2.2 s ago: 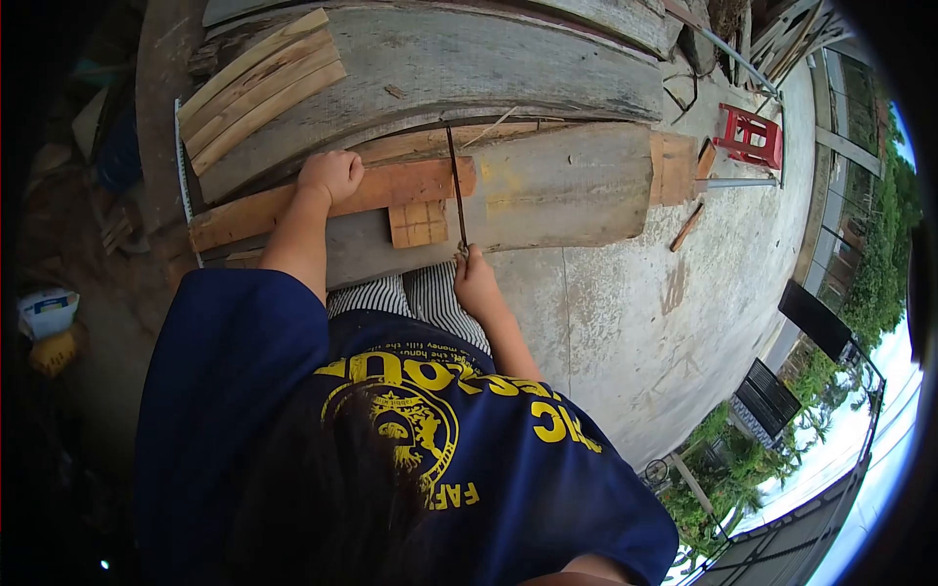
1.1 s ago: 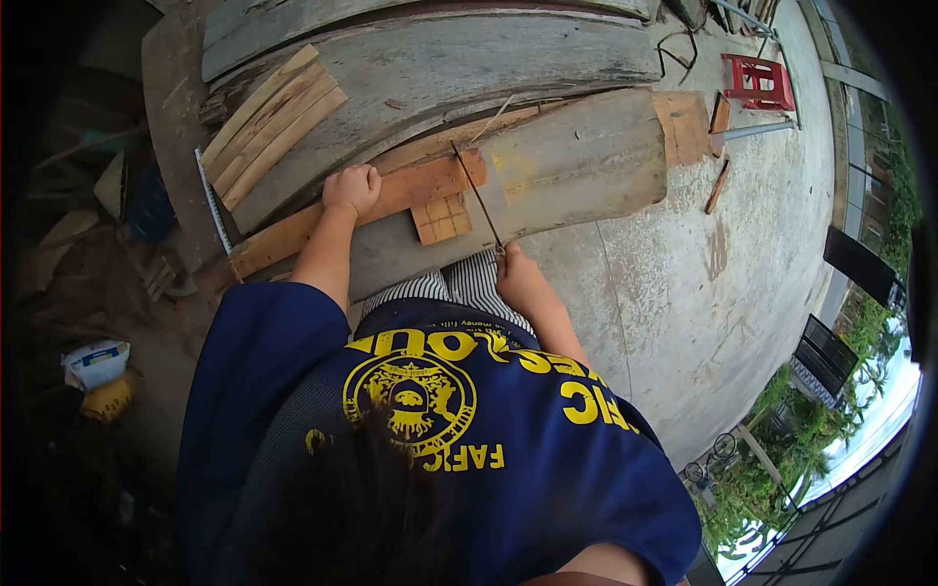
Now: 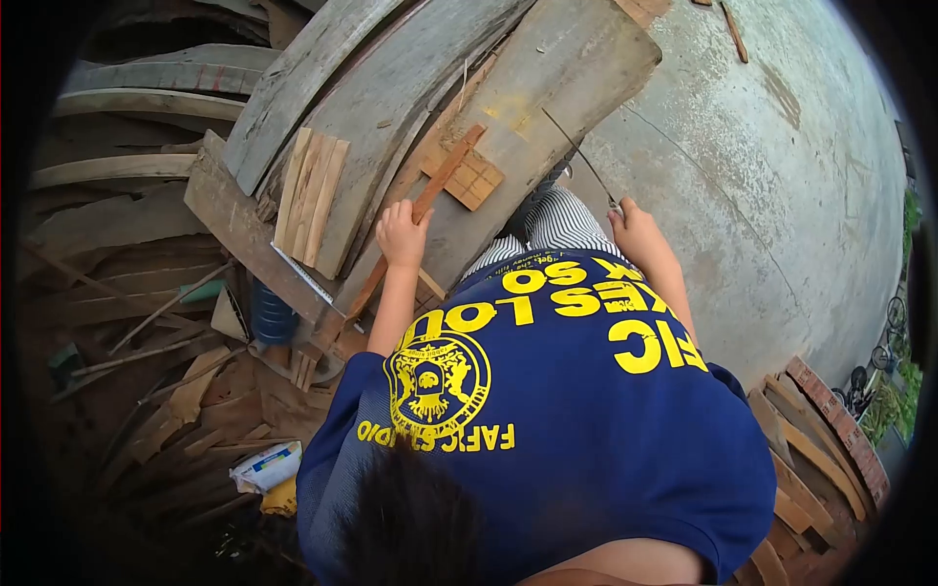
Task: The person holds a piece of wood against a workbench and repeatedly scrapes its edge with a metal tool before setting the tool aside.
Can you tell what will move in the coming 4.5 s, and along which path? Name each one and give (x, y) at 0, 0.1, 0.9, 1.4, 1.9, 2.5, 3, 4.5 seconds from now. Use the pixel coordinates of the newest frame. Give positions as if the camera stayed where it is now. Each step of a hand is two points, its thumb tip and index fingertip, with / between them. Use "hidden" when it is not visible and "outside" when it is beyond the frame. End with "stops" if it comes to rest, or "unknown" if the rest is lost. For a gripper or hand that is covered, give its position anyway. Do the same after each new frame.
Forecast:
thin dark metal saw blade: (583, 157) (584, 164) (569, 188) (535, 195) (492, 152) (502, 156) (495, 149) (483, 142)
left hand: (431, 212)/(412, 213) (442, 209)/(424, 208) (425, 182)/(408, 189) (413, 179)/(407, 190) (410, 180)/(408, 192) (404, 184)/(409, 195) stops
right hand: (612, 212)/(621, 215) (615, 219)/(623, 221) (566, 207)/(578, 210) (541, 212)/(552, 215) (523, 192)/(532, 195) (541, 196)/(548, 199) (534, 186)/(542, 190) (519, 176)/(531, 180)

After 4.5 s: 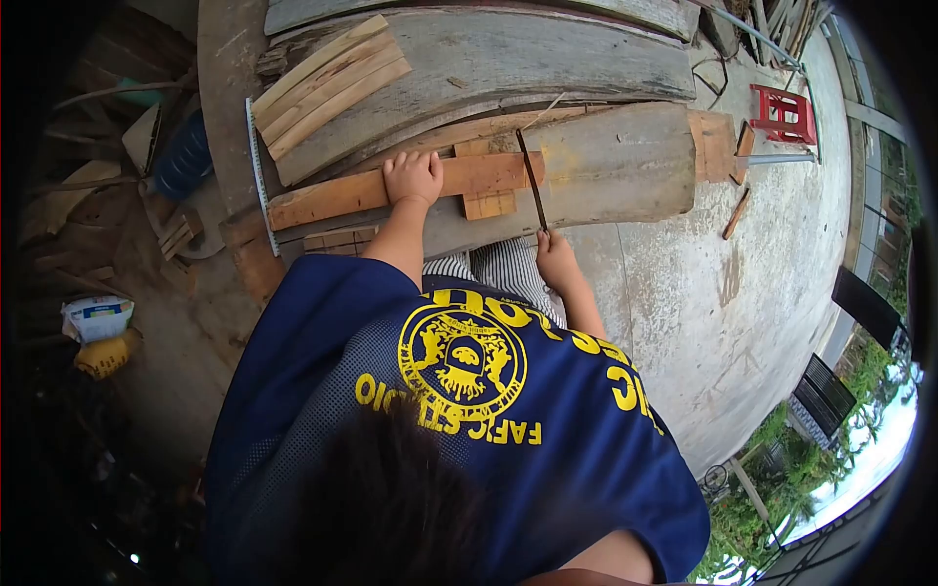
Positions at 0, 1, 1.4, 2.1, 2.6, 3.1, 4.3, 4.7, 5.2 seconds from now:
thin dark metal saw blade: (532, 180) (527, 162) (530, 174) (541, 192) (533, 190) (539, 206) (534, 188) (539, 201) (536, 197)
right hand: (540, 233)/(542, 239) (536, 210)/(537, 215) (538, 219)/(540, 224) (561, 241)/(561, 249) (544, 244)/(544, 249) (543, 263)/(544, 268) (542, 238)/(545, 246) (548, 255)/(550, 263) (544, 250)/(546, 258)

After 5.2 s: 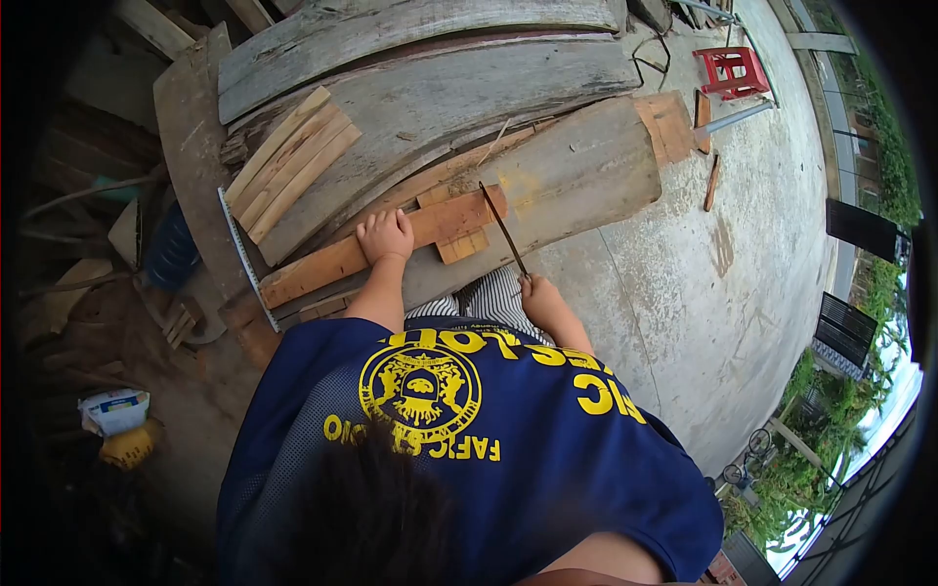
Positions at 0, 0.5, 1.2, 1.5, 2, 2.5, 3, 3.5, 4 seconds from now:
thin dark metal saw blade: (503, 229) (502, 224) (482, 186) (492, 208) (492, 210) (497, 219) (498, 228) (499, 227) (495, 221)
right hand: (521, 277)/(525, 284) (517, 268)/(520, 273) (496, 238)/(495, 238) (509, 265)/(508, 264) (505, 256)/(507, 265) (510, 267)/(512, 275) (506, 276)/(509, 283) (509, 278)/(510, 285) (505, 271)/(506, 279)

